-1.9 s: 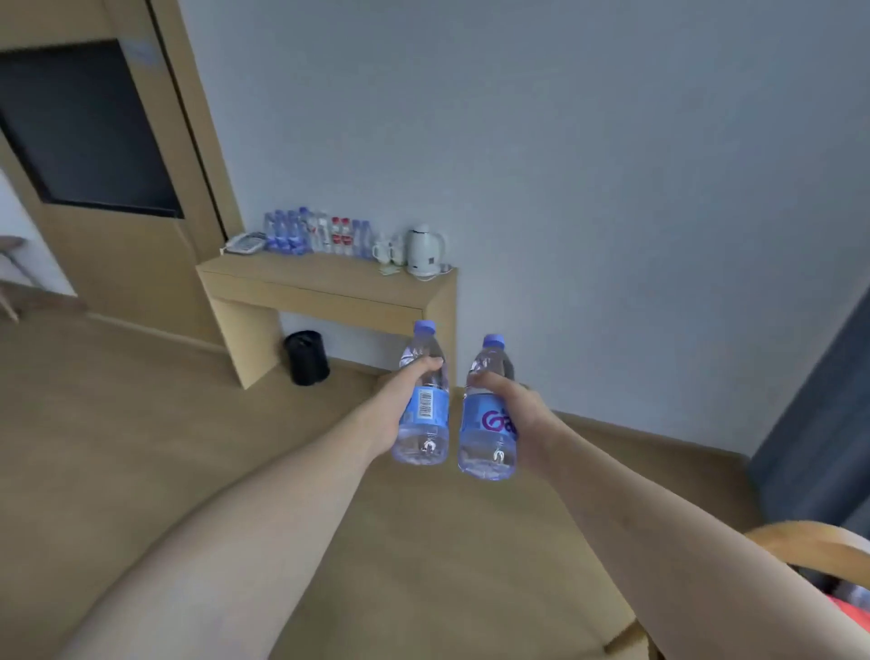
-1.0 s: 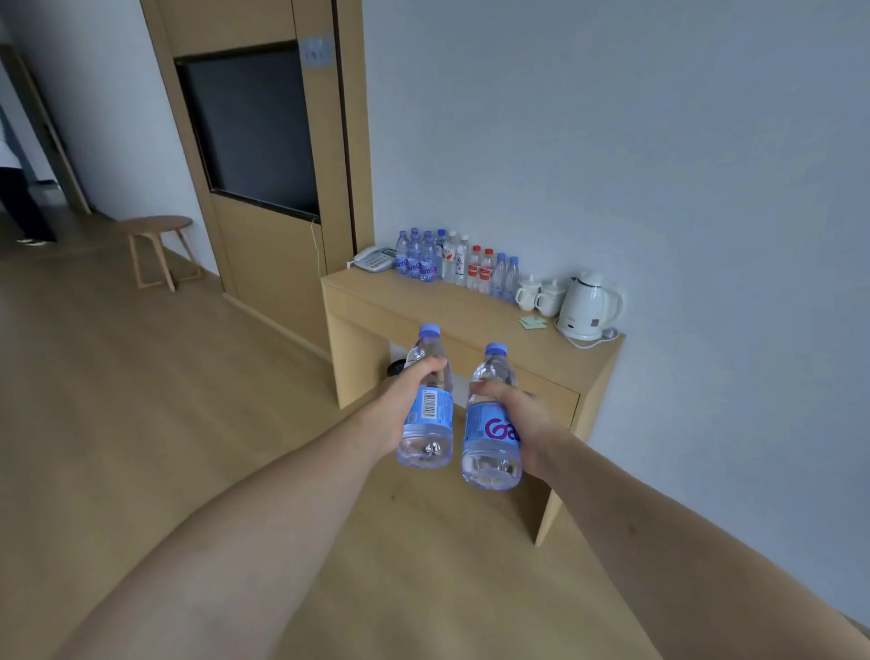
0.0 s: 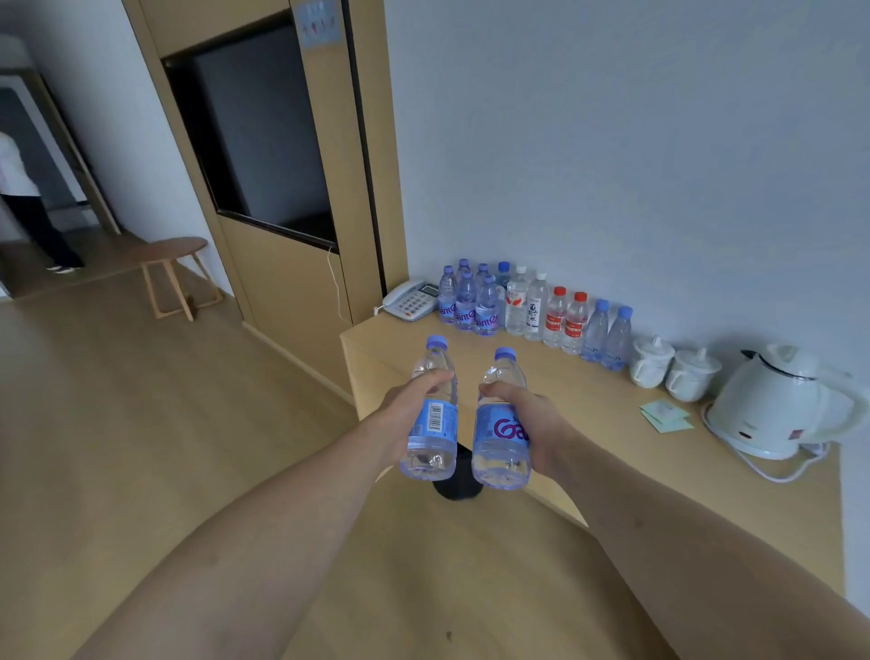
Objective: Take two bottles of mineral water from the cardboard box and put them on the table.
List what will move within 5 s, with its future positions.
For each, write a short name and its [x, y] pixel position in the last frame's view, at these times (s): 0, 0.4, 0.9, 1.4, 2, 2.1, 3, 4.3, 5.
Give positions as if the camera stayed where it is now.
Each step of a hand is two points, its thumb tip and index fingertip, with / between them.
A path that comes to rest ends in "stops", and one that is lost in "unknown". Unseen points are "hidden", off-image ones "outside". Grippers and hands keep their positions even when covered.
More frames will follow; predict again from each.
blue-label Ganten water bottle: [431, 412] [434, 367] [456, 332] [488, 337] [507, 339] [509, 339] [508, 334] stops
blue-label Ganten water bottle: [502, 422] [476, 356] [462, 315] [497, 308] [521, 305] [521, 303] [514, 301] stops
left hand: [457, 377]/[452, 395] [445, 327]/[444, 345] [456, 283]/[458, 306] [492, 299]/[486, 300] [512, 315]/[508, 301] [513, 316]/[509, 303] [502, 300]/[513, 298] [505, 297]/[503, 289] [509, 302]/[505, 290]
right hand: [474, 392]/[491, 404] [458, 337]/[475, 352] [478, 291]/[477, 321] [503, 298]/[516, 312] [521, 314]/[542, 310] [521, 314]/[540, 307] [522, 310]/[530, 306] [526, 308]/[533, 301] [523, 300]/[533, 301]

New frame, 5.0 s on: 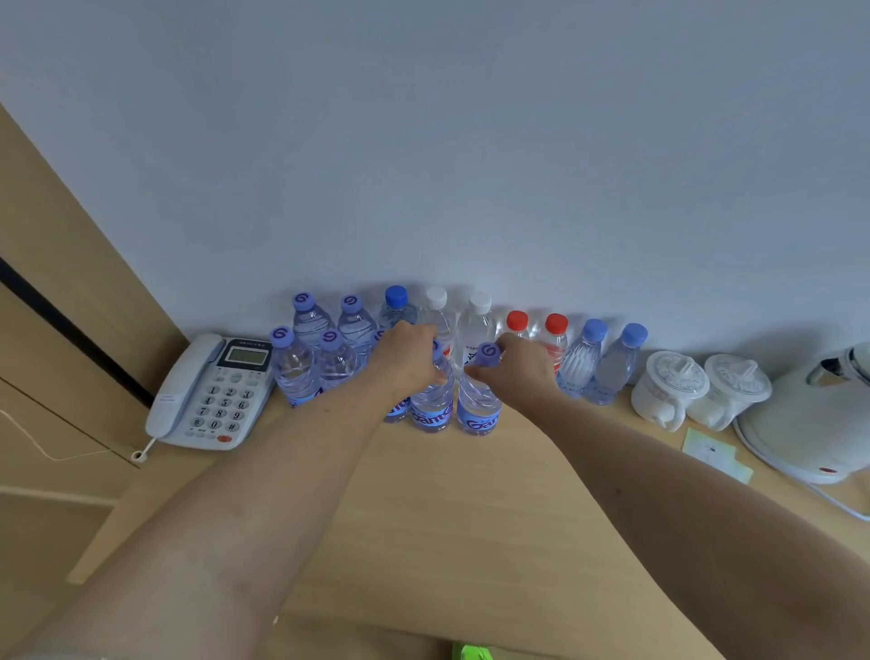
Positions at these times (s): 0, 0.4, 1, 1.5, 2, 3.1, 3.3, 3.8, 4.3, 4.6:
blue-label Ganten water bottle: [432, 393] [432, 393] [434, 395] [430, 370] [430, 370] hidden hidden hidden hidden hidden
blue-label Ganten water bottle: [480, 392] [476, 388] [480, 389] [483, 427] [487, 482] hidden hidden hidden hidden hidden
left hand: [445, 376]/[427, 352] [449, 374]/[425, 349] [460, 365]/[435, 333] [534, 446]/[512, 370] outside unknown
right hand: [470, 364]/[494, 365] [463, 355]/[491, 359] [473, 371]/[498, 348] [535, 478]/[589, 413] outside unknown

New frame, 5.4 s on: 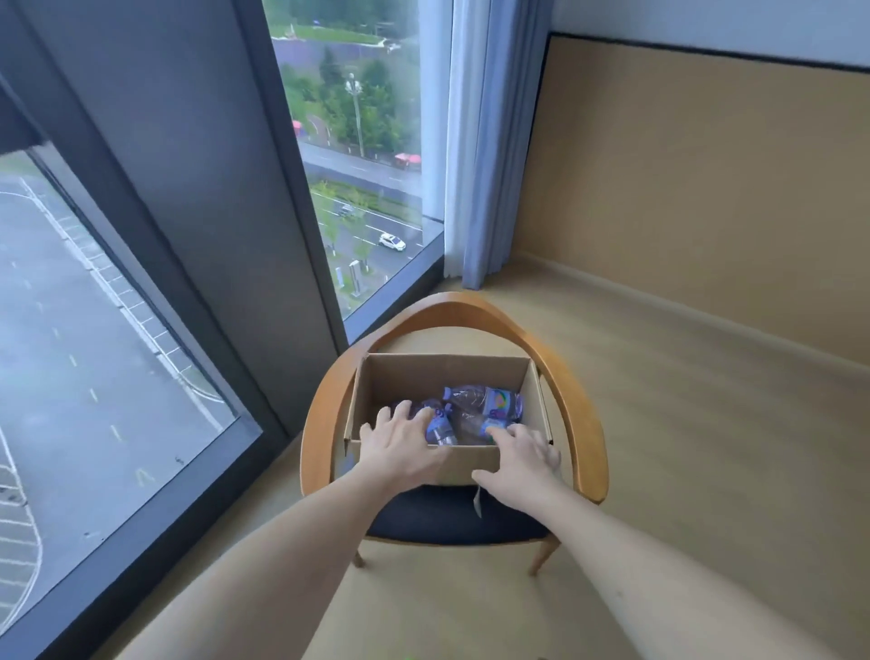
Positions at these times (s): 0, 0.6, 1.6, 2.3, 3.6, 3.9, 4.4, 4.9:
blue-label Ganten water bottle: hidden [416, 408] [413, 430] [413, 432] outside hidden hidden hidden
blue-label Ganten water bottle: [485, 401] [485, 401] [485, 402] [481, 406] [229, 644] outside hidden hidden
left hand: [449, 441]/[429, 407] [437, 389]/[420, 379] [424, 430]/[403, 419] [430, 425]/[401, 420] outside unknown
right hand: [471, 467]/[488, 424] [457, 394]/[469, 376] [484, 422]/[470, 396] [476, 417]/[465, 399] outside/[167, 632] unknown

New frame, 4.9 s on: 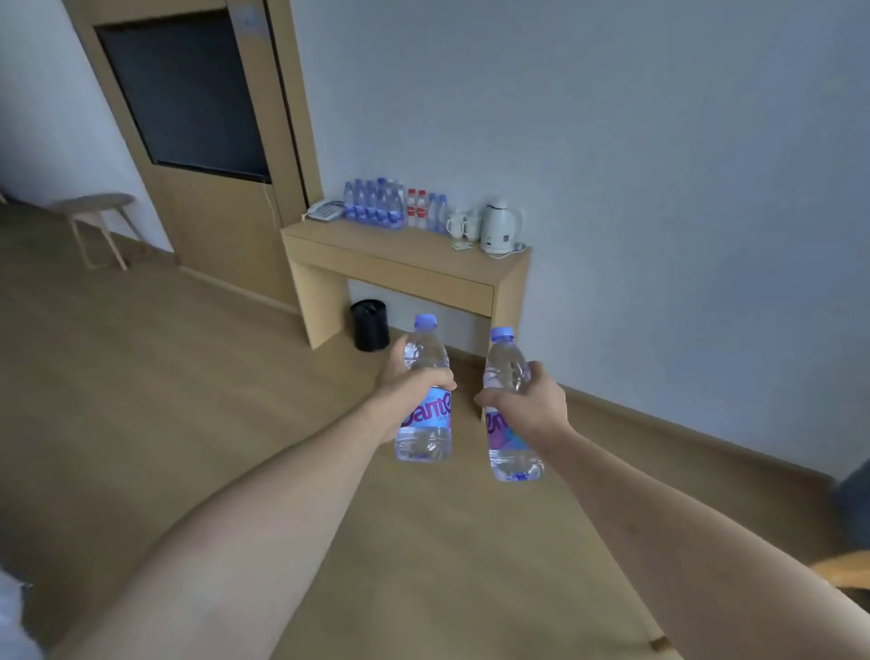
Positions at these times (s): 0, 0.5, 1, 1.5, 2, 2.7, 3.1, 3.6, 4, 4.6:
blue-label Ganten water bottle: [426, 391] [338, 300] [333, 259] [351, 215] [358, 210] [368, 199] [391, 200] [404, 202] stops
blue-label Ganten water bottle: [510, 407] [397, 310] [374, 262] [383, 214] [381, 204] [385, 200] [406, 201] [416, 204] stops
left hand: [455, 385]/[431, 341] [354, 292]/[347, 272] [346, 251]/[343, 241] [361, 191]/[355, 198] [361, 183]/[360, 197] [379, 188]/[379, 191] [400, 198]/[401, 192] [407, 202]/[407, 197] stops
right hand: [481, 397]/[507, 382] [376, 302]/[403, 294] [360, 258]/[378, 255] [372, 207]/[387, 206] [374, 185]/[385, 200] [384, 195]/[391, 195] [402, 198]/[411, 198] [415, 205]/[422, 203] stops

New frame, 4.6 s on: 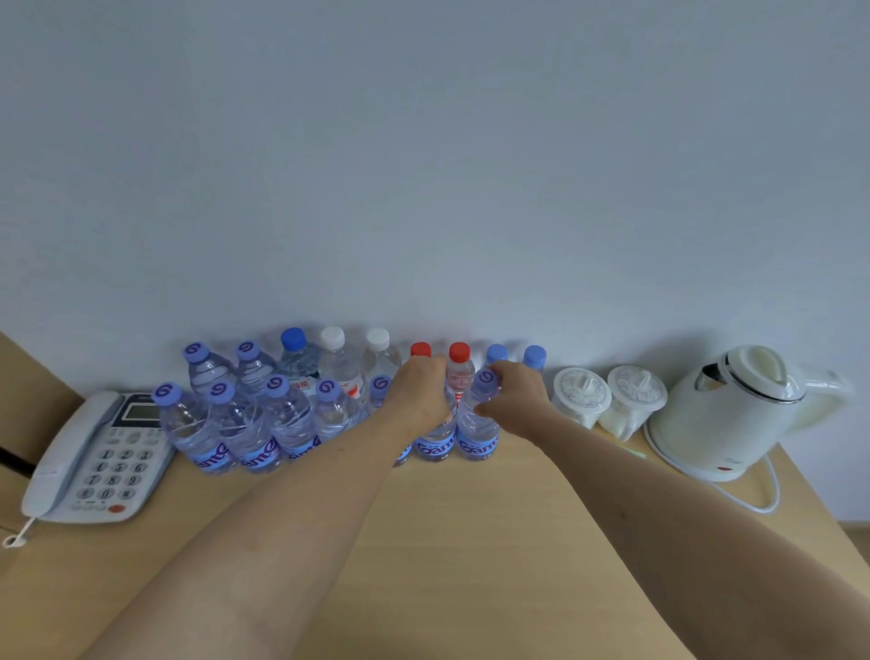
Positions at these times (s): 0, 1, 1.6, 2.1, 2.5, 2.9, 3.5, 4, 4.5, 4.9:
blue-label Ganten water bottle: [434, 423] [432, 448] [432, 448] hidden hidden hidden hidden hidden hidden hidden
blue-label Ganten water bottle: [478, 416] [479, 435] [479, 435] hidden hidden hidden hidden hidden hidden hidden
left hand: [441, 396]/[441, 380] [493, 410]/[485, 372] outside unknown
right hand: [483, 408]/[487, 390] [515, 445]/[538, 388] outside unknown

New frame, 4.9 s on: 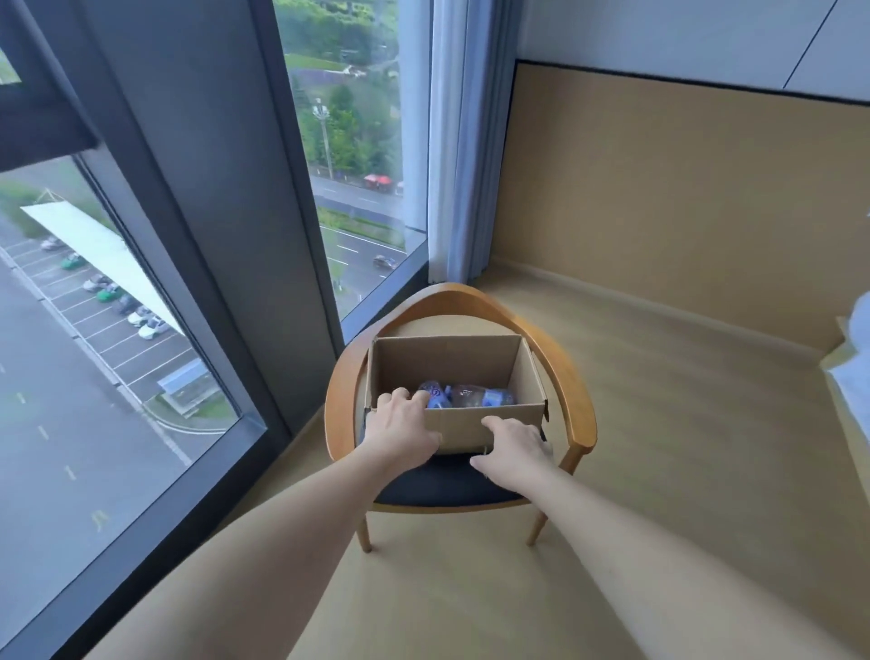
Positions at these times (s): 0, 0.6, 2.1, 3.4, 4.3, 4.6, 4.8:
blue-label Ganten water bottle: [434, 395] [434, 395] [430, 410] [263, 424] hidden hidden hidden
blue-label Ganten water bottle: hidden [476, 391] [487, 431] [329, 378] hidden hidden hidden
left hand: [436, 430]/[426, 397] [441, 374]/[432, 360] [434, 411]/[438, 411] [277, 398]/[276, 414] unknown
right hand: [471, 454]/[483, 420] [473, 381]/[482, 364] [478, 429]/[472, 426] [307, 385]/[310, 389] unknown

